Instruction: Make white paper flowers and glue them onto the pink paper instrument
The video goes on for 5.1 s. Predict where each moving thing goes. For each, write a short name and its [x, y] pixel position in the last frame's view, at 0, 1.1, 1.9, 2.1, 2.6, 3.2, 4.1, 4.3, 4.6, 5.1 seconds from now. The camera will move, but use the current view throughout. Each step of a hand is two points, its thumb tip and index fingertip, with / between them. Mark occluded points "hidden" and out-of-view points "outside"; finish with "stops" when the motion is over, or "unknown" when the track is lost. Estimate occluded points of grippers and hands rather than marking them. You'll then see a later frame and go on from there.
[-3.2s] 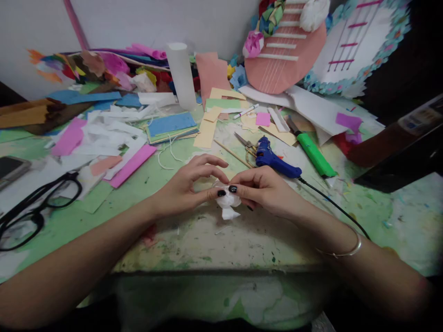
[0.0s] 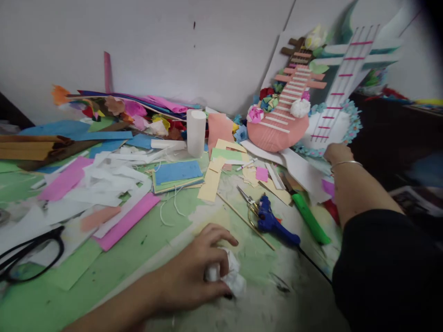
white paper flower: [228, 272] [224, 278] [213, 278] stops
blue hot glue gun: [272, 221] [272, 221] [272, 221] [272, 221] [277, 232] [311, 316] [274, 273] [275, 270] [282, 286] [294, 316]
long translucent glue stick: hidden hidden [285, 208] [281, 205] [285, 221] outside hidden hidden hidden hidden
left hand: [235, 296]/[222, 284] [239, 307]/[237, 267] [218, 255]/[217, 199] [221, 253]/[213, 193] [220, 243]/[218, 228] outside outside/[276, 315] outside/[275, 310] outside/[284, 330] outside
right hand: [314, 145]/[318, 140] [318, 148]/[323, 145] [301, 239]/[292, 228] [285, 234]/[288, 222] [287, 248]/[297, 257] outside unknown

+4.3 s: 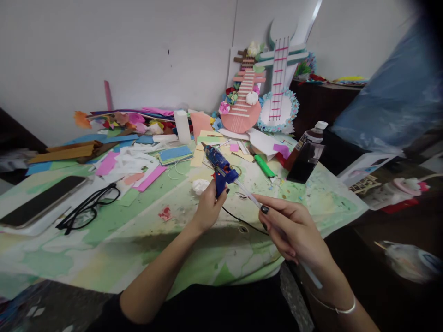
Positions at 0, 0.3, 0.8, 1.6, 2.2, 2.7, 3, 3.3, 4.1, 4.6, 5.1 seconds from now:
blue hot glue gun: [221, 165] [222, 168] [224, 172] [226, 175] [252, 187] [254, 163] [241, 152] [233, 162] [237, 166] [234, 169] [234, 170]
long translucent glue stick: [277, 232] [278, 233] [291, 243] [292, 248] [289, 264] [303, 214] [289, 175] [276, 175] [261, 171] [256, 172] [255, 173]
left hand: [228, 191]/[226, 185] [228, 192]/[229, 189] [229, 195]/[230, 191] [234, 201]/[233, 199] [247, 213]/[249, 205] [211, 201]/[208, 195] [206, 194]/[205, 196] [205, 189]/[201, 191] [202, 196]/[203, 192] [201, 197]/[199, 196] [199, 194]/[204, 184]
right hand: [260, 210]/[247, 193] [255, 209]/[243, 193] [254, 205]/[238, 202] [248, 205]/[246, 206] [230, 202]/[230, 193] [238, 178]/[236, 178] [231, 166]/[230, 169] [227, 174]/[224, 175] [231, 180]/[229, 178] [227, 182]/[226, 181] [226, 183]/[226, 181]

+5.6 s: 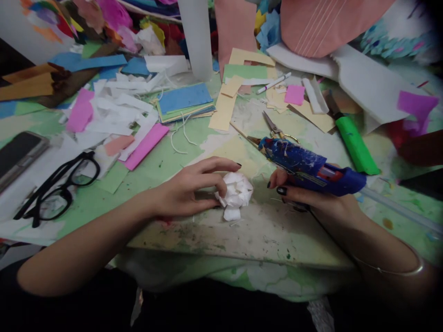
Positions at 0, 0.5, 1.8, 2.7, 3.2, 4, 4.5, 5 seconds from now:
white paper flower: [235, 193] [233, 194] [232, 195] [236, 200] [239, 204] [232, 208] stops
blue hot glue gun: [309, 168] hidden [286, 212] [304, 214] [304, 213] [305, 212] [314, 211] [325, 203]
long translucent glue stick: [404, 210] hidden [383, 238] [405, 237] [415, 236] [433, 235] [440, 235] outside
left hand: [222, 199]/[223, 201] [221, 199]/[217, 203] [224, 200]/[218, 203] [221, 197]/[216, 202] [220, 195]/[214, 200] [222, 198]/[215, 201] [223, 202]/[214, 203] [223, 200]/[216, 198]

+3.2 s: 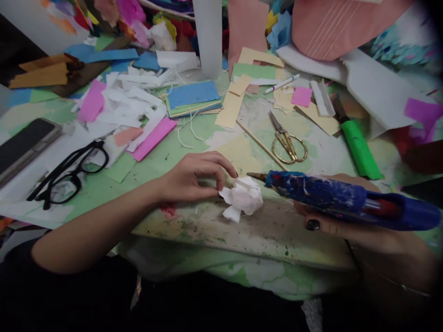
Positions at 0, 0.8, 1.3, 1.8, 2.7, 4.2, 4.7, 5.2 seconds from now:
white paper flower: [243, 196] [238, 198] [239, 198] [239, 197] [240, 198] [237, 207] stops
blue hot glue gun: [306, 210] [306, 208] [315, 208] [327, 201] [354, 185] [276, 174] [306, 160] [304, 161]
long translucent glue stick: [412, 234] [430, 233] [436, 233] outside outside [374, 299] [423, 300] [417, 296]
left hand: [224, 189]/[218, 193] [227, 192]/[219, 194] [227, 195]/[219, 196] [227, 193]/[220, 191] [229, 195]/[223, 192] [240, 206]/[235, 202] [231, 208]/[237, 204] [233, 208]/[232, 209]

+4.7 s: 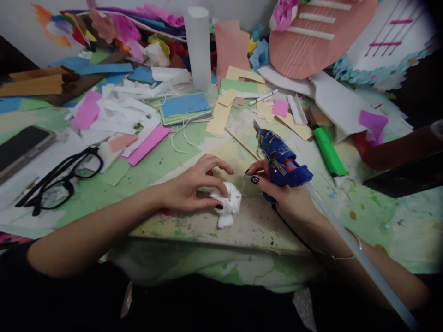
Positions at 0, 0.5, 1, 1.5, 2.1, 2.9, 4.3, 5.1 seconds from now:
white paper flower: [228, 202] [228, 201] [233, 185] [232, 186] [230, 185] [226, 177] [219, 179] [218, 179]
blue hot glue gun: [280, 159] [279, 160] [267, 161] [261, 164] [259, 165] [266, 162] [284, 184] [282, 184]
long translucent glue stick: [360, 255] [358, 253] [332, 262] [309, 261] [306, 262] [315, 260] [374, 170] [383, 177]
left hand: [221, 204]/[227, 200] [223, 204]/[222, 204] [227, 187]/[226, 189] [230, 198]/[230, 196] [231, 195]/[228, 196] [229, 189]/[228, 185] [221, 192]/[223, 185] [226, 195]/[220, 182]
right hand: [251, 178]/[254, 174] [249, 180]/[256, 176] [241, 189]/[255, 173] [239, 191]/[252, 175] [239, 190]/[253, 175] [244, 188]/[252, 173] [272, 208]/[268, 195] [267, 207]/[256, 191]

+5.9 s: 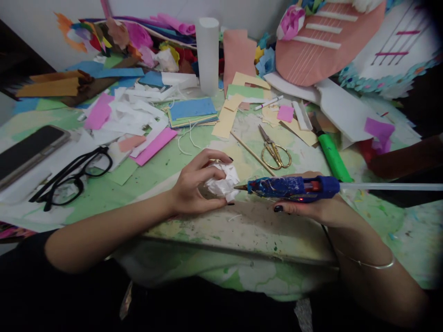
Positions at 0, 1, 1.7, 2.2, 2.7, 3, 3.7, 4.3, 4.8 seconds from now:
white paper flower: [222, 181] [220, 177] [216, 173] [211, 165] [213, 165] [224, 170] [225, 172] [230, 176] [229, 178]
blue hot glue gun: [292, 188] [295, 188] [292, 185] [298, 185] [300, 183] [308, 177] [307, 175] stops
long translucent glue stick: [392, 186] [402, 188] [422, 196] [439, 199] [430, 196] [435, 193] stops
left hand: [230, 198]/[225, 185] [227, 193]/[222, 182] [223, 183]/[222, 179] [221, 173]/[217, 172] [223, 176]/[218, 175] [230, 182]/[224, 177] [228, 181]/[223, 183] [230, 187]/[226, 179] [223, 183]/[227, 178]
right hand: [273, 211]/[266, 194] [277, 211]/[265, 191] [275, 208]/[266, 189] [280, 208]/[271, 190] [280, 208]/[275, 189] [283, 198]/[286, 188] unknown

